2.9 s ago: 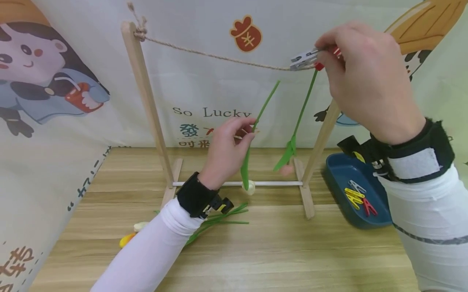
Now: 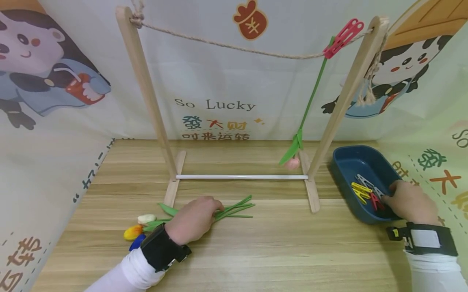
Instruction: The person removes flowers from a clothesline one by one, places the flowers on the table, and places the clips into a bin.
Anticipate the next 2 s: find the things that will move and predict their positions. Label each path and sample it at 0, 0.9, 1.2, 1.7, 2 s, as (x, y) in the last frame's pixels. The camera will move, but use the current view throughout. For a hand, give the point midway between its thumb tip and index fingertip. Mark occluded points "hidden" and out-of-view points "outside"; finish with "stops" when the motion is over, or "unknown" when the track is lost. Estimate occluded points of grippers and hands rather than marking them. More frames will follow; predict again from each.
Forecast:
left hand: (213, 208) (228, 179) (245, 150) (274, 118) (293, 107)
right hand: (372, 192) (379, 142) (384, 103) (368, 34) (344, 36)

